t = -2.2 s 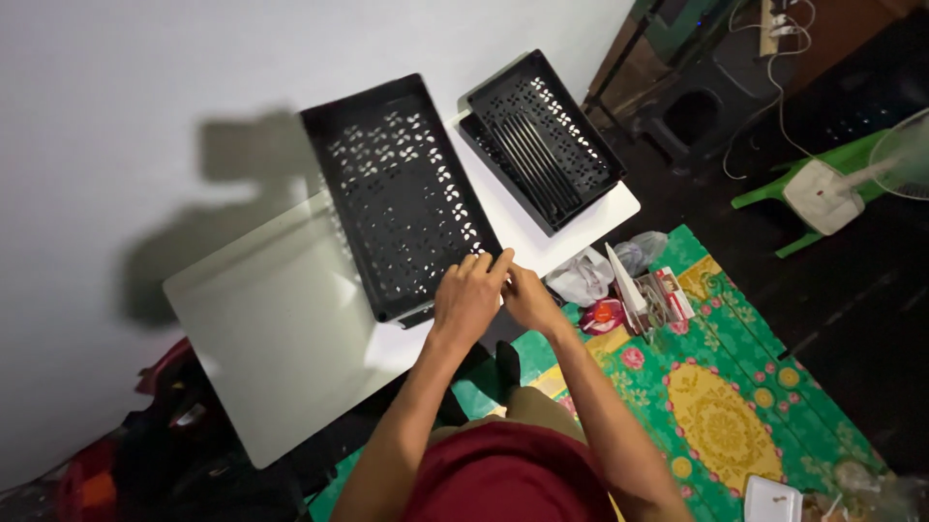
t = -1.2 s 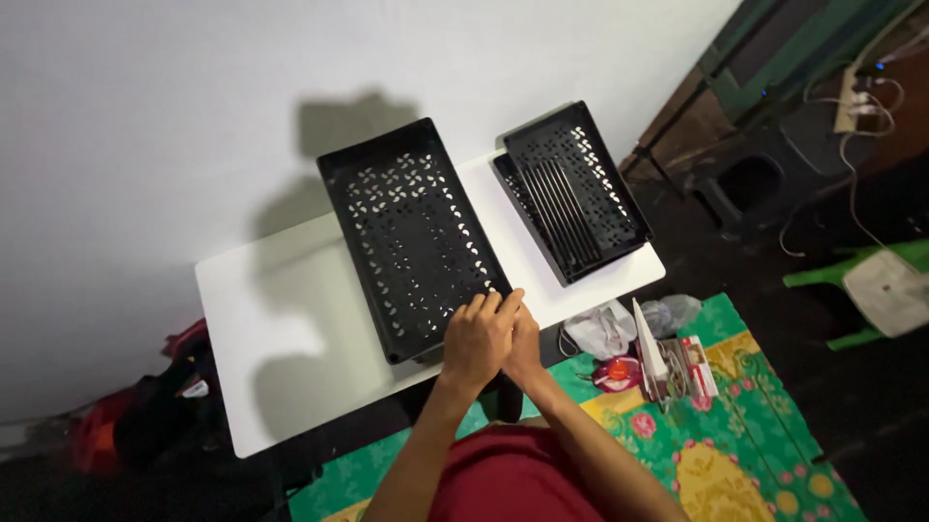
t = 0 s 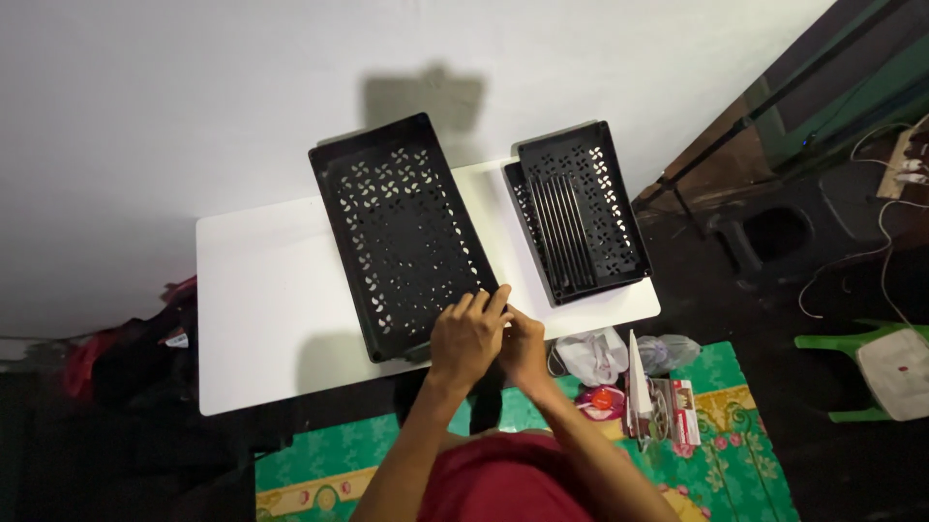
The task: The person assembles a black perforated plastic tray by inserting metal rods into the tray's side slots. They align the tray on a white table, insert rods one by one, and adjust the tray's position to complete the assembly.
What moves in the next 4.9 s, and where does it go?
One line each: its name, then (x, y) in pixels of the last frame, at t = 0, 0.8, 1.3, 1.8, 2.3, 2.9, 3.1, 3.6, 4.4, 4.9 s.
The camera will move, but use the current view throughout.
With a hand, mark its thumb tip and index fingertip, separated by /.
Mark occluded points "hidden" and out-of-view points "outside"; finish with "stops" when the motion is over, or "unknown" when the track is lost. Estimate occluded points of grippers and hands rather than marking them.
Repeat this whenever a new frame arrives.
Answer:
black perforated plastic tray rack: (404, 236) (407, 234) (399, 237) (402, 237) (389, 237) (384, 238) (381, 238) (385, 231) stops
left hand: (509, 318)/(506, 283) (513, 314)/(510, 281) (510, 306)/(506, 275) (501, 307)/(505, 300) (494, 314)/(495, 303) (485, 312)/(485, 303) (481, 316)/(484, 304) (480, 318)/(483, 301) (475, 315)/(478, 303) (484, 314)/(477, 307)
right hand: (491, 324)/(491, 310) (493, 328)/(493, 308) (475, 321)/(485, 312) (481, 323)/(482, 310) (497, 318)/(488, 311) (480, 323)/(474, 309) (470, 318)/(470, 311) (462, 320)/(470, 306) (463, 325)/(467, 315) (478, 321)/(473, 314)

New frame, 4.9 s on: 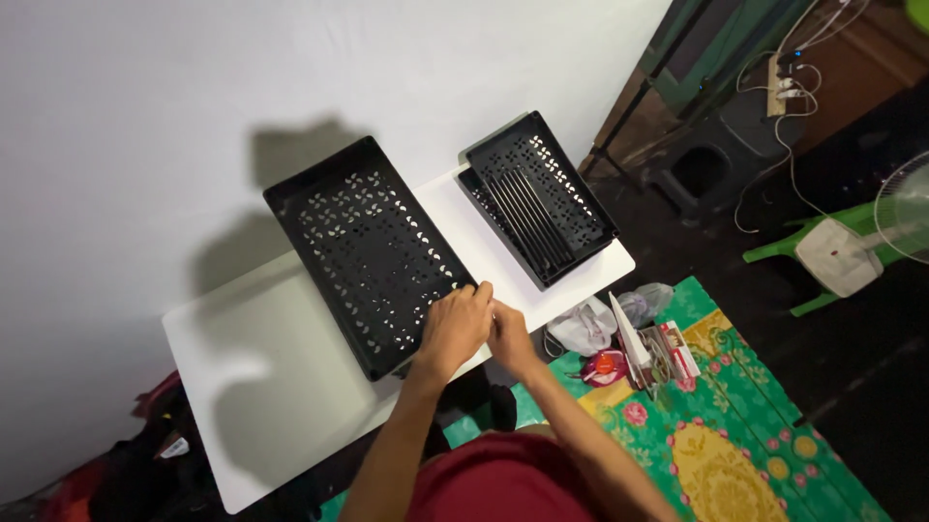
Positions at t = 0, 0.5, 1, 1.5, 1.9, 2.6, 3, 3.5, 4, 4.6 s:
left hand: (491, 303)/(482, 300) (491, 307)/(479, 299) (490, 313)/(483, 301) (495, 305)/(487, 297) (501, 299)/(490, 294) (504, 300)/(495, 290) (505, 301)/(495, 289) (507, 307)/(497, 293) (503, 299)/(493, 286) (499, 294)/(491, 281)
right hand: (484, 315)/(477, 311) (493, 326)/(480, 313) (494, 331)/(479, 314) (485, 323)/(477, 316) (484, 319)/(481, 310) (499, 318)/(491, 309) (512, 314)/(495, 303) (508, 316)/(493, 306) (491, 317)/(484, 299) (498, 316)/(493, 293)

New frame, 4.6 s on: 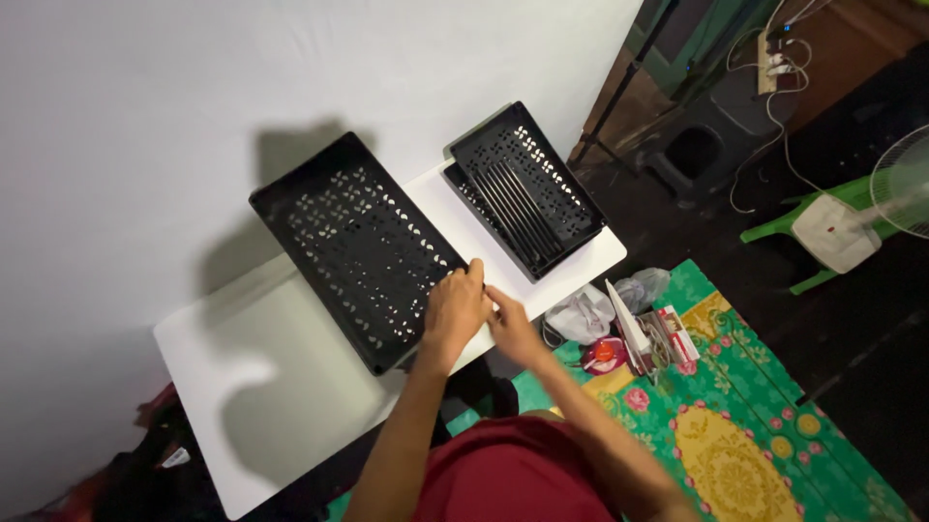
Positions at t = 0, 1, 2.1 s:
black perforated plastic tray rack: (363, 252) (355, 252) (364, 230)
left hand: (483, 291)/(473, 277) (468, 302)/(463, 285) (439, 329)/(445, 324)
right hand: (483, 313)/(477, 290) (472, 315)/(466, 310) (461, 338)/(447, 318)

